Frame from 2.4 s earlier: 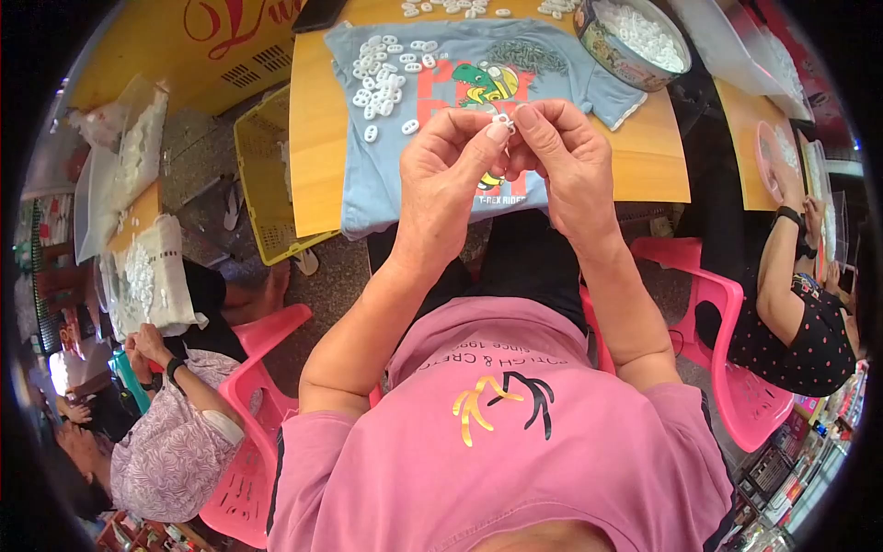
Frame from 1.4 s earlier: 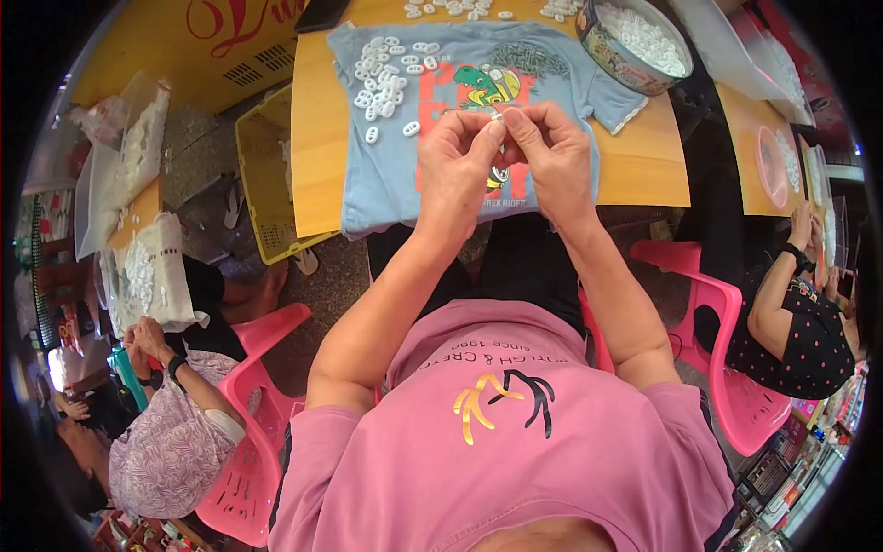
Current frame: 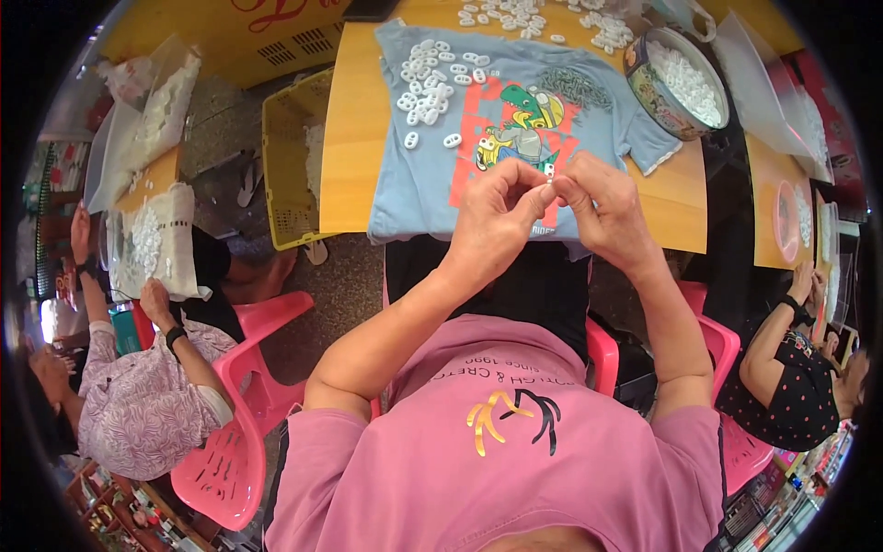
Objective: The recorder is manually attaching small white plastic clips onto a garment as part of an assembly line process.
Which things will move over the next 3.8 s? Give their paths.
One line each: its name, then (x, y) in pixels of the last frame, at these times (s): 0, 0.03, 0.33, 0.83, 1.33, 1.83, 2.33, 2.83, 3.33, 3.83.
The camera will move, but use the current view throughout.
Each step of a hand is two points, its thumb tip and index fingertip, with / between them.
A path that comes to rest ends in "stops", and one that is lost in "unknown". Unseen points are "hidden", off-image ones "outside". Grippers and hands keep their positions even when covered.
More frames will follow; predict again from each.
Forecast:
white oval plastic clip half: (549, 181) (547, 178) (542, 184) (517, 183) (391, 192) (443, 157) (490, 156) (491, 153) (492, 148) hidden
white oval plastic clip half: (453, 141) (453, 141) (453, 141) (453, 141) (449, 140) (470, 134) (517, 145) (519, 147) (518, 140) (518, 138)
left hand: (556, 188)/(548, 193) (552, 185)/(544, 190) (544, 188)/(538, 191) (517, 187)/(512, 190) (390, 196)/(393, 196) (440, 161)/(445, 162) (491, 163)/(490, 162) (489, 158)/(490, 159) (494, 156)/(492, 157) unknown
right hand: (559, 184)/(571, 189) (557, 181)/(569, 185) (556, 184)/(568, 186) (523, 185)/(536, 188) (457, 137)/(458, 127) (485, 134)/(478, 127) (537, 146)/(521, 132) (534, 150)/(524, 131) (535, 145)/(525, 126) (541, 141)/(522, 126)

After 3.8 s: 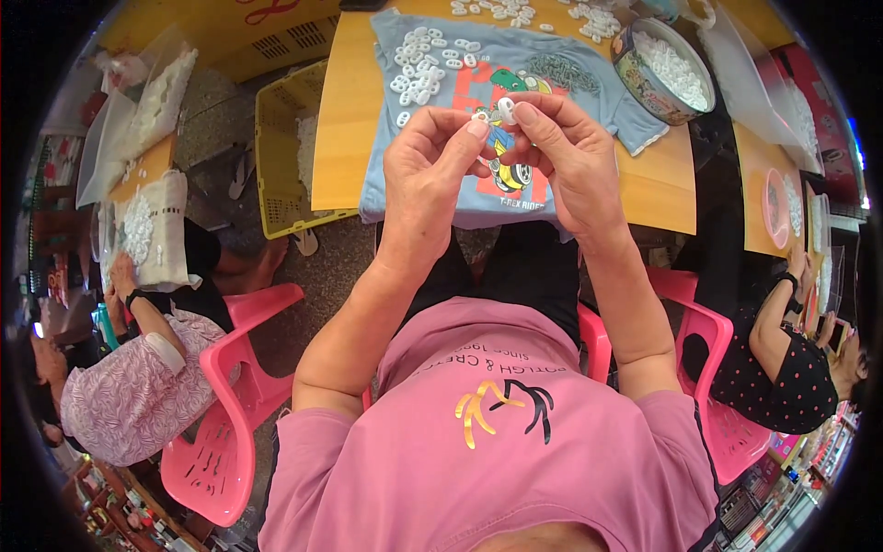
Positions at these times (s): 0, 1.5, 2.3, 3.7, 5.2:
white oval plastic clip half: hidden (479, 148) (447, 151) hidden hidden
white oval plastic clip half: (506, 108) (480, 143) (448, 147) hidden hidden
right hand: (528, 111)/(510, 98) (499, 140)/(495, 105) (472, 149)/(470, 111) (585, 125)/(576, 118) outside

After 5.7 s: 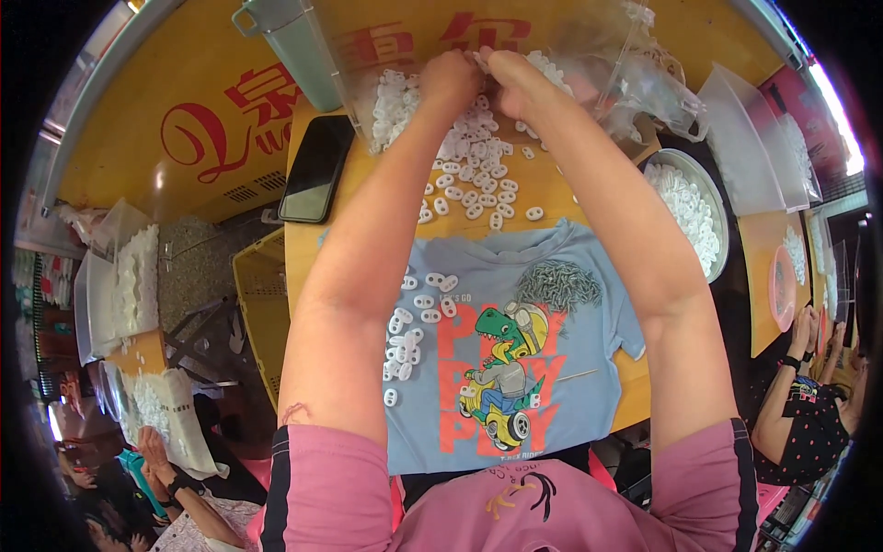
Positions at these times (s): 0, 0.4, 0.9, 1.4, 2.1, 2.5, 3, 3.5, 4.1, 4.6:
handful of white plastic clip pieces: (479, 66) (486, 106) (498, 186) (509, 308) (496, 370) stops
left hand: (469, 56)/(461, 68) (469, 43)/(467, 51) (528, 86)/(529, 89) (490, 320)/(506, 321) (403, 352)/(428, 321) (469, 384)/(469, 374) (451, 396)/(445, 394) (457, 403)/(455, 399) stops
right hand: (469, 53)/(459, 58) (475, 41)/(459, 50) (536, 75)/(499, 76) (530, 306)/(502, 302) (543, 334)/(518, 324) (529, 377)/(514, 364) (562, 389)/(551, 377) (547, 378)/(549, 368) (544, 370)/(546, 362) (535, 386)/(543, 374)

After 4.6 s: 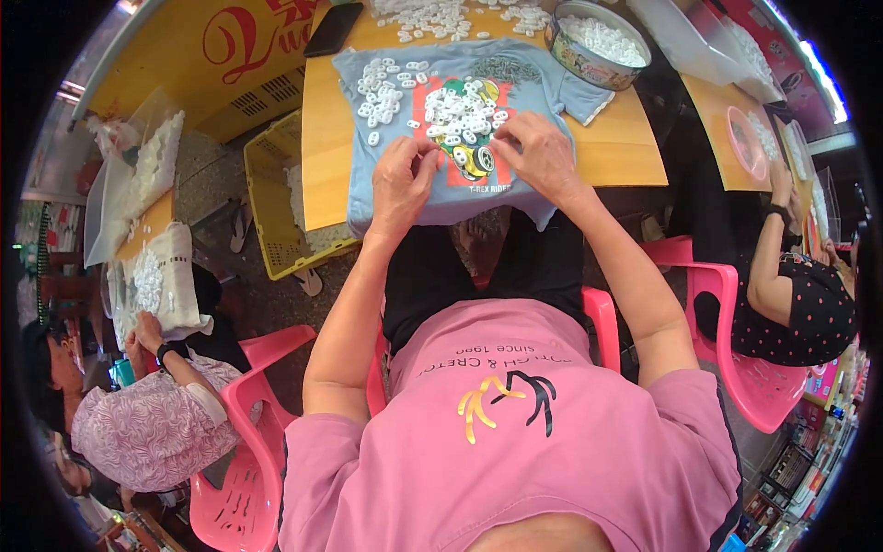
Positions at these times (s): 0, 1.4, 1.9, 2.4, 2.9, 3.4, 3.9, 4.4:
left hand: (434, 153)/(432, 149) (486, 150)/(483, 140) (488, 156)/(484, 140) (483, 158)/(484, 153) (481, 152)/(484, 150) (480, 156)/(481, 155) (475, 158)/(476, 160) (474, 162)/(474, 162)
right hand: (501, 142)/(506, 133) (504, 137)/(497, 134) (494, 142)/(494, 136) (495, 151)/(491, 146) (501, 146)/(501, 139) (520, 89)/(533, 89) (519, 96)/(524, 91) (520, 100)/(523, 94)

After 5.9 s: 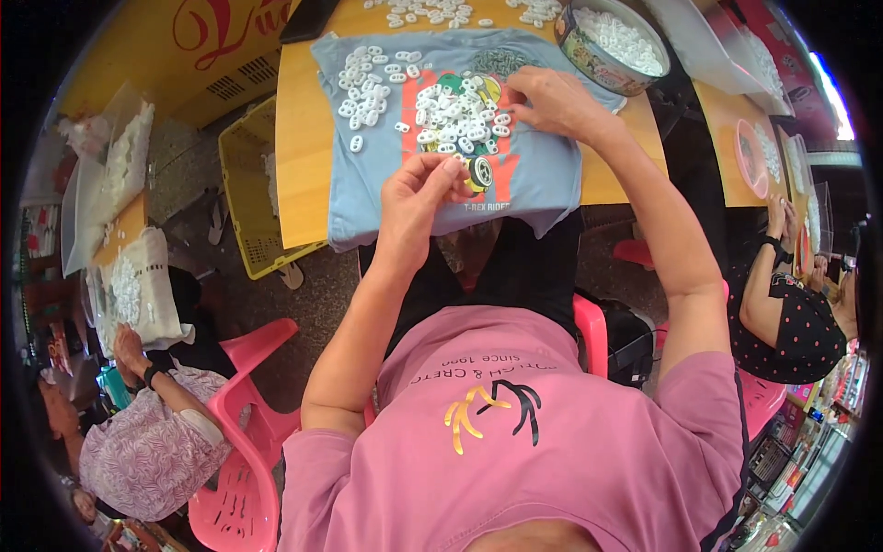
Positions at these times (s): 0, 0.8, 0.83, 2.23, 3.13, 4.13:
white oval plastic clip half: (459, 157) (480, 148) (481, 148) (479, 150) (483, 182) (455, 168)
left hand: (455, 164)/(459, 165) (475, 155)/(475, 152) (478, 155)/(476, 152) (482, 154)/(474, 158) (483, 186)/(478, 191) (455, 176)/(454, 177)
right hand: (518, 104)/(518, 95) (504, 137)/(491, 138) (505, 138)/(491, 139) (492, 145)/(488, 150) (499, 184)/(502, 179) (515, 125)/(516, 121)

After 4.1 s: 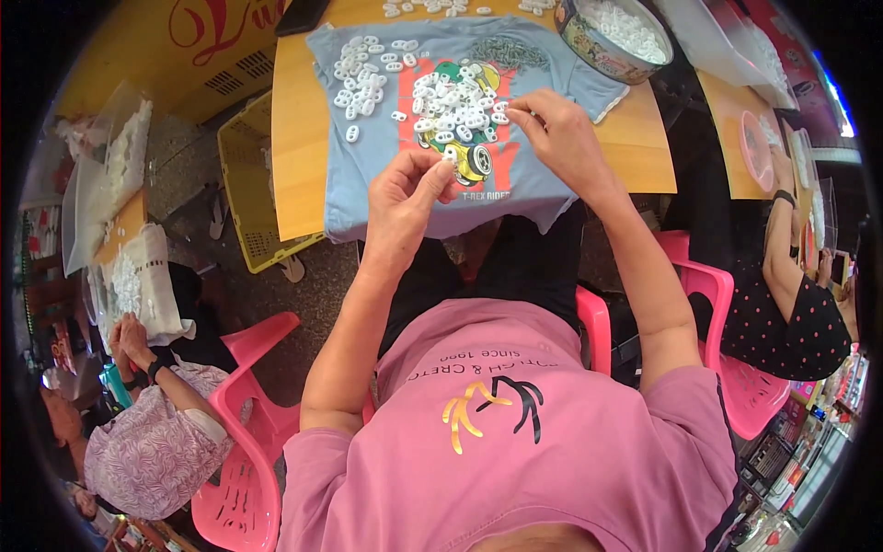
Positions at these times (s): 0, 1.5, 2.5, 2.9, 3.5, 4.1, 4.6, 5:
white oval plastic clip half: (450, 157) (477, 142) (478, 144) (478, 143) (475, 147) (466, 164) (245, 136) hidden
white oval plastic clip half: (502, 106) (494, 134) (494, 137) (484, 139) (477, 144) (462, 161) (245, 136) hidden
left hand: (450, 165)/(450, 166) (474, 148)/(476, 143) (481, 148)/(476, 153) (481, 151)/(476, 155) (468, 159)/(461, 146) (470, 175)/(495, 155) (254, 132)/(255, 115) (229, 149)/(207, 140)
right hand: (512, 113)/(512, 109) (504, 135)/(494, 113) (506, 138)/(496, 120) (497, 141)/(488, 122) (492, 140)/(478, 126) (477, 166)/(486, 96) (489, 130)/(478, 100) (531, 85)/(532, 79)

